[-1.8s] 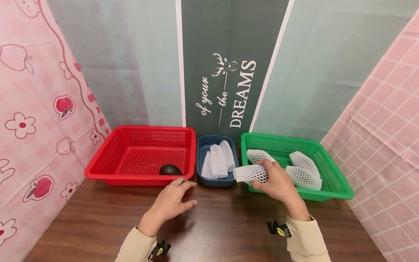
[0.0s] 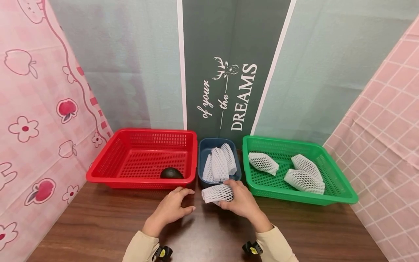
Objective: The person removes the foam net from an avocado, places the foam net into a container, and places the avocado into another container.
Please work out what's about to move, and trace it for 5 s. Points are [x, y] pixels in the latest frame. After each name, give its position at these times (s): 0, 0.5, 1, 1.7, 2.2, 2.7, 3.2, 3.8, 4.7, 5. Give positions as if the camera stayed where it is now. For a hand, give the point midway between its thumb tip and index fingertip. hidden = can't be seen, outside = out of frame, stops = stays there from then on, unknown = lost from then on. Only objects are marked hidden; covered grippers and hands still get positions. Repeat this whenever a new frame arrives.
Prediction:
dark avocado: [223, 193] [217, 198] stops
left hand: [197, 203] [197, 203] [196, 203] [198, 205] [197, 201] [202, 199] [206, 201] [207, 198] [209, 203] [209, 203]
right hand: [226, 196] [223, 196] [225, 198] [228, 200] [230, 200] [233, 200] stops

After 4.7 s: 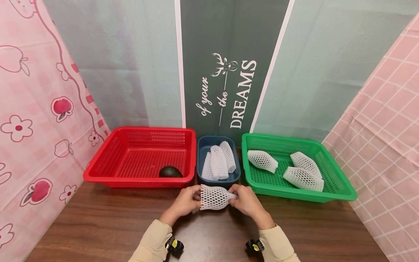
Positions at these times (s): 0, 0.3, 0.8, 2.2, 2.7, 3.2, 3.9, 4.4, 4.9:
dark avocado: [216, 197] [215, 197] [213, 198] [208, 199] [210, 199] [208, 200] [204, 200] stops
right hand: [234, 200] [234, 200] [236, 200] [234, 200] [227, 200] [229, 200] [232, 201] [228, 201] [225, 202]

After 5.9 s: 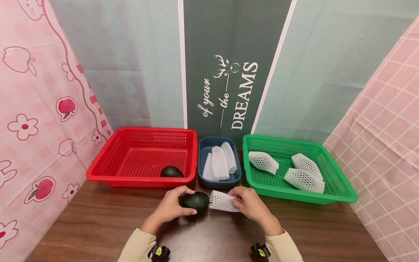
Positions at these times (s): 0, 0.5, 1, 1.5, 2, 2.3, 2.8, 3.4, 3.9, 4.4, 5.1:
dark avocado: [196, 202] [190, 202] [179, 204] [173, 207] [167, 205] [166, 205] [167, 199] [170, 186] [168, 174] [174, 167] [153, 160]
white foam net: [224, 202] [228, 193] [227, 183] [219, 164] [206, 159] stops
left hand: [199, 205] [192, 206] [182, 208] [176, 210] [170, 209] [170, 208] [170, 202] [171, 190] [172, 175] [177, 166] [182, 171]
right hand: [235, 201] [238, 192] [234, 176] [229, 160] [224, 155] [224, 159] [225, 168] [224, 175] [212, 175] [203, 177] [207, 180]

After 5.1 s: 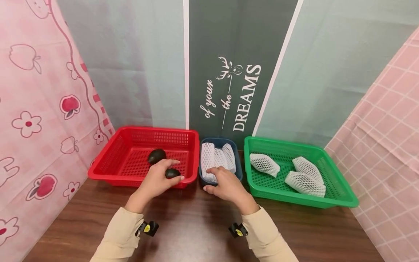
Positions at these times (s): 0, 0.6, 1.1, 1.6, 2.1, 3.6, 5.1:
left hand: [184, 172] [195, 180] [203, 181] [211, 183] [217, 187] [235, 197] [239, 210]
right hand: [209, 181] [222, 182] [235, 178] [244, 173] [252, 166] [264, 152] [269, 163]

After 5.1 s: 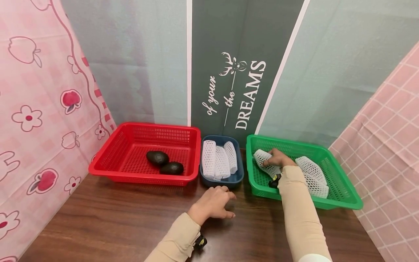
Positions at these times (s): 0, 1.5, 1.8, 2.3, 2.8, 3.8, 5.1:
avocado in white foam net: [266, 162] [262, 158] [258, 161] [252, 163] [242, 169] [228, 180] [216, 197]
left hand: [240, 209] [224, 195] [220, 194] [212, 195] [205, 196] [198, 202] [199, 203]
right hand: [271, 162] [269, 156] [265, 159] [259, 162] [249, 169] [234, 182] [219, 200]

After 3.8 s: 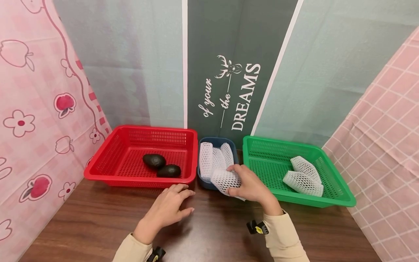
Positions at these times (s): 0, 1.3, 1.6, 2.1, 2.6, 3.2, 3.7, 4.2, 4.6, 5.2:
avocado in white foam net: [227, 182] [213, 199] [212, 201] [215, 200] [215, 201] [216, 201] stops
left hand: [196, 204] [197, 205] [198, 206] [198, 204] [199, 205] [199, 203] [201, 201] [205, 200] [209, 201] [210, 202]
right hand: [232, 183] [217, 202] [216, 203] [220, 198] [222, 202] [230, 205] [234, 204] stops

